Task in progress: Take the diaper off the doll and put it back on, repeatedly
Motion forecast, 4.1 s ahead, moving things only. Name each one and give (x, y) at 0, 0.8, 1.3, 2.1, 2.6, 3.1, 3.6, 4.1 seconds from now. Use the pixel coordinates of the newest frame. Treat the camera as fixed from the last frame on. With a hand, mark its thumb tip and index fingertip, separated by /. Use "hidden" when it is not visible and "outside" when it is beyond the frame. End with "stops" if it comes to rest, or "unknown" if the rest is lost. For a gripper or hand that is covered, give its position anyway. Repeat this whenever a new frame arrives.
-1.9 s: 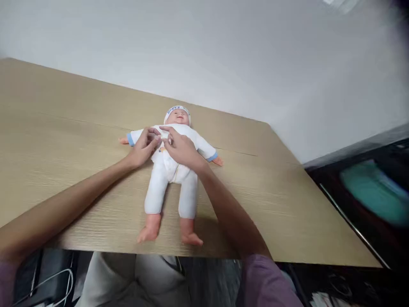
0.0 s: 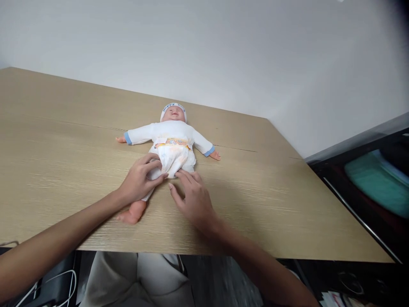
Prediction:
left hand: (167, 173)/(161, 174) (168, 172)/(161, 167) (168, 173)/(163, 168) (168, 172)/(159, 168) (167, 174)/(161, 168) (165, 173)/(154, 169) (164, 167)/(164, 164) (151, 168)/(150, 163)
right hand: (172, 184)/(170, 176) (174, 180)/(173, 176) (171, 186)/(175, 175) (178, 176)/(181, 176) (177, 175)/(181, 178) (177, 176)/(180, 180) (180, 174)/(182, 177) (190, 181)/(187, 178)

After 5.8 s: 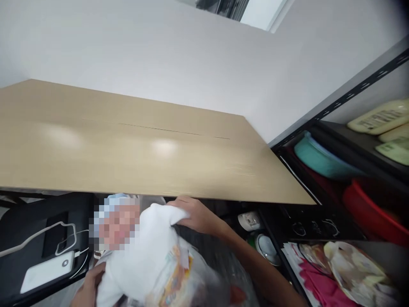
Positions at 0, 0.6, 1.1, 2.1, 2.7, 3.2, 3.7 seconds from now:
baby doll in white outfit: (157, 260) (151, 255) (154, 249) (154, 253) (153, 257) (151, 255) (134, 267)
white diaper with orange print: (181, 275) (170, 263) (172, 258) (171, 263) (186, 282) (183, 256) (180, 239)
right hand: (172, 219)/(164, 209) (164, 233)/(161, 225) (176, 215)/(174, 210) (158, 244)/(158, 235) (187, 262)/(192, 290) unknown

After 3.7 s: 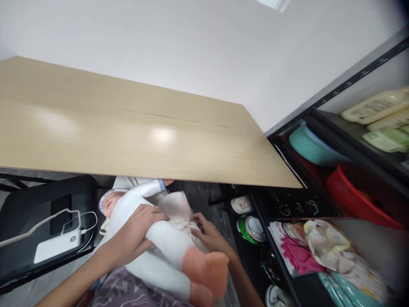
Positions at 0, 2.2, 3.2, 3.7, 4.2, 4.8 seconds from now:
white diaper with orange print: (179, 217) hidden hidden hidden hidden (155, 207)
left hand: (156, 232)/(167, 222) (164, 248)/(177, 235) (167, 249)/(178, 235) (167, 248)/(177, 236) (167, 248)/(178, 237) (163, 254)/(177, 240)

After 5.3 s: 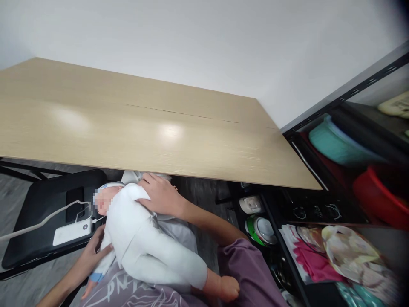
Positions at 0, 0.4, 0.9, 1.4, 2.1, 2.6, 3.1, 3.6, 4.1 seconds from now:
baby doll in white outfit: (139, 235) (159, 233) (174, 175) (168, 143) (173, 109) (173, 105) stops
left hand: (114, 238)/(110, 222) (119, 228)/(118, 201) (148, 158)/(143, 149) (150, 134)/(141, 130) (157, 105)/(148, 102) (149, 107)/(144, 100) (144, 108)/(138, 99) (139, 111)/(132, 104) unknown
right hand: (136, 199)/(139, 191) (180, 192)/(175, 180) (199, 162)/(203, 157) (189, 140)/(195, 138) (190, 111)/(195, 108) (198, 116)/(202, 106) (202, 120)/(211, 109) (201, 125)/(207, 118) (189, 201)/(183, 195)

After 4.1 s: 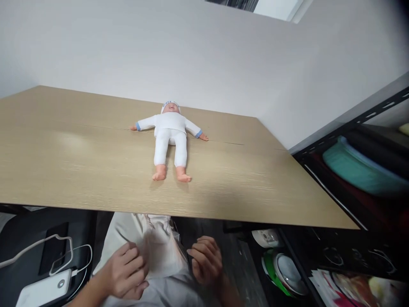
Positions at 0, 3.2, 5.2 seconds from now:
baby doll in white outfit: (171, 130) (171, 130) (168, 121)
right hand: (193, 253)/(185, 245) (151, 213)/(153, 190) unknown

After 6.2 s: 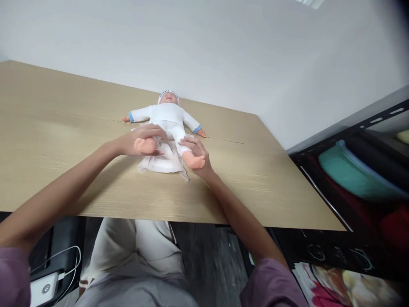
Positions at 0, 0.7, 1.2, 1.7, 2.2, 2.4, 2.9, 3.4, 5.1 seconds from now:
baby doll in white outfit: (167, 125) (167, 136) stops
white diaper with orange print: (164, 159) (164, 157) (167, 143) (166, 127) (167, 139) (169, 140) (167, 143) (165, 141) (160, 143)
left hand: (163, 155)/(168, 144) (149, 166)/(156, 160) (158, 136)/(159, 135) unknown
right hand: (183, 155)/(177, 145) (182, 164)/(176, 155) (183, 145)/(179, 149) (177, 112)/(176, 120) (190, 134)/(193, 132) (191, 144)/(194, 144) (190, 144)/(197, 151) (177, 128)/(182, 134) (152, 134)/(151, 131)

